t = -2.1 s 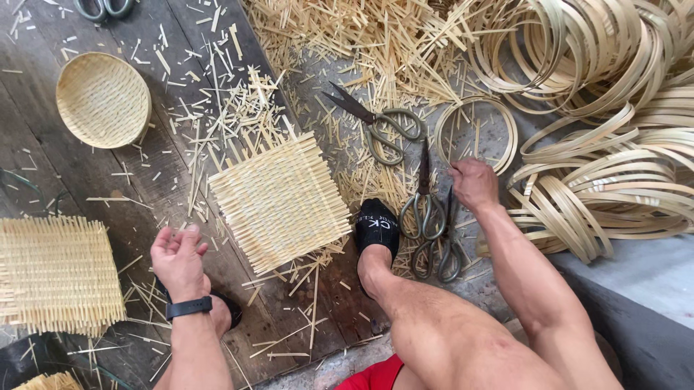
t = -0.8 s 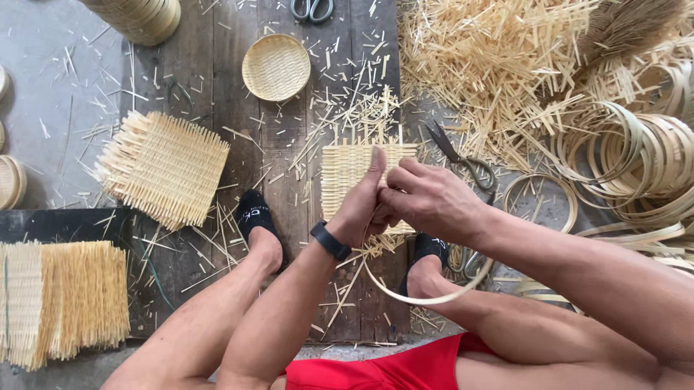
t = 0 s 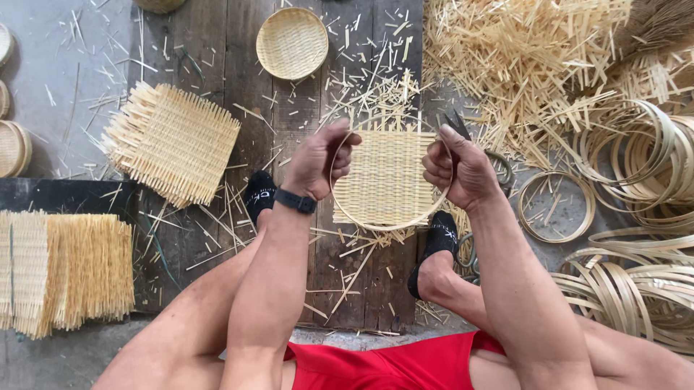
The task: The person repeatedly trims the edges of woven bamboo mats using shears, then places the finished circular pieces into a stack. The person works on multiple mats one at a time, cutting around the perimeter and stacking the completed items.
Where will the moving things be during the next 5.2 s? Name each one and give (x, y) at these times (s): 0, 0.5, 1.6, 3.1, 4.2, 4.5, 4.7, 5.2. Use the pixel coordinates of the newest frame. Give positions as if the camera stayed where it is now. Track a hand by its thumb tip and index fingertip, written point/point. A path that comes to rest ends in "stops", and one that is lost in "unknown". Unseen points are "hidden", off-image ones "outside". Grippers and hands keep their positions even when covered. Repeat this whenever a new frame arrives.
thin bamboo rim hoop: (390, 177) (381, 176) (377, 181) (385, 187) (377, 180) (379, 184) stops
large green-handled shears: (477, 149) (477, 149) (477, 149) (477, 149) (477, 149) (470, 161) (471, 167) (442, 177)
left hand: (340, 123)/(348, 142) (339, 148)/(336, 152) (339, 171)/(334, 166) (385, 150)/(383, 151) (373, 228)/(385, 219) (411, 194)/(370, 158) (405, 201)/(388, 159) (412, 203)/(372, 163)
right hand: (448, 128)/(439, 156) (424, 166)/(429, 158) (416, 178)/(423, 175) (379, 192)/(384, 161) (479, 195)/(482, 190) (465, 191)/(488, 172) (465, 201)/(471, 196) (433, 200)/(462, 182)

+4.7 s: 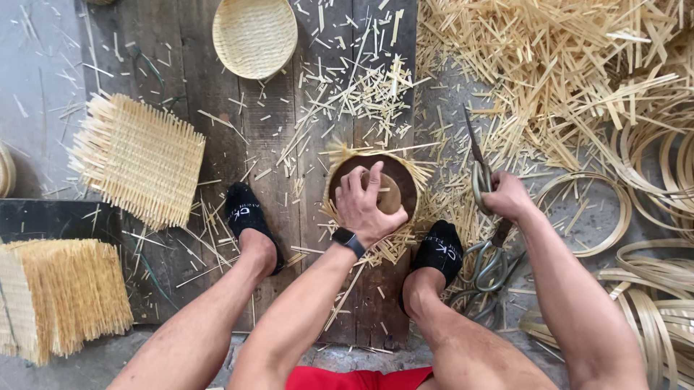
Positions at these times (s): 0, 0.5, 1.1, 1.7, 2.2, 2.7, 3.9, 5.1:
large green-handled shears: (480, 169) (442, 191) (449, 183) (443, 182) (445, 180) (434, 178) stops
left hand: (402, 209)/(381, 164) (410, 210)/(363, 168) (393, 223)/(383, 172) (374, 236)/(400, 184) (397, 217)/(369, 168) (382, 227)/(377, 170) (381, 226)/(389, 175) (387, 229)/(401, 184)
right hand: (475, 198)/(485, 190) (437, 203)/(471, 180) (469, 185)/(475, 181) (453, 193)/(475, 176) (448, 193)/(472, 180) (456, 177)/(467, 179) (452, 188)/(467, 173) (457, 190)/(466, 175)

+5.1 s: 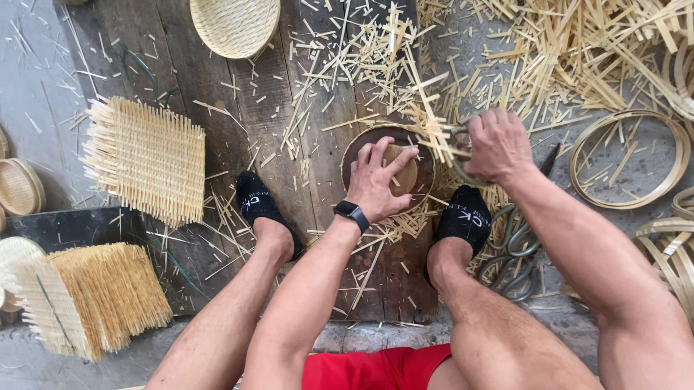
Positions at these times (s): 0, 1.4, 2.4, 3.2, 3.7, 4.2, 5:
thin bamboo rim hoop: (387, 170) (386, 177) (388, 182) (388, 180) (389, 167) (411, 150) (368, 112)
woven bamboo mat: hidden hidden hidden hidden hidden (410, 147) (368, 112)
round dark wooden mold: (387, 170) (387, 178) (387, 186) (388, 182) (389, 168) (420, 169) (482, 193)
large green-handled shears: (451, 138) (454, 144) (517, 109) stops
left hand: (406, 201)/(416, 150) (381, 221)/(419, 188) (386, 137)/(378, 133) (348, 178)/(344, 176) (373, 200)/(372, 194) (383, 171)/(385, 146) (364, 162)/(374, 151)
right hand: (479, 149)/(489, 132) (454, 157)/(488, 135) (423, 167)/(427, 168) (429, 180)/(431, 180) (423, 186)/(422, 186) (408, 186)/(429, 161) (513, 207)/(490, 190)

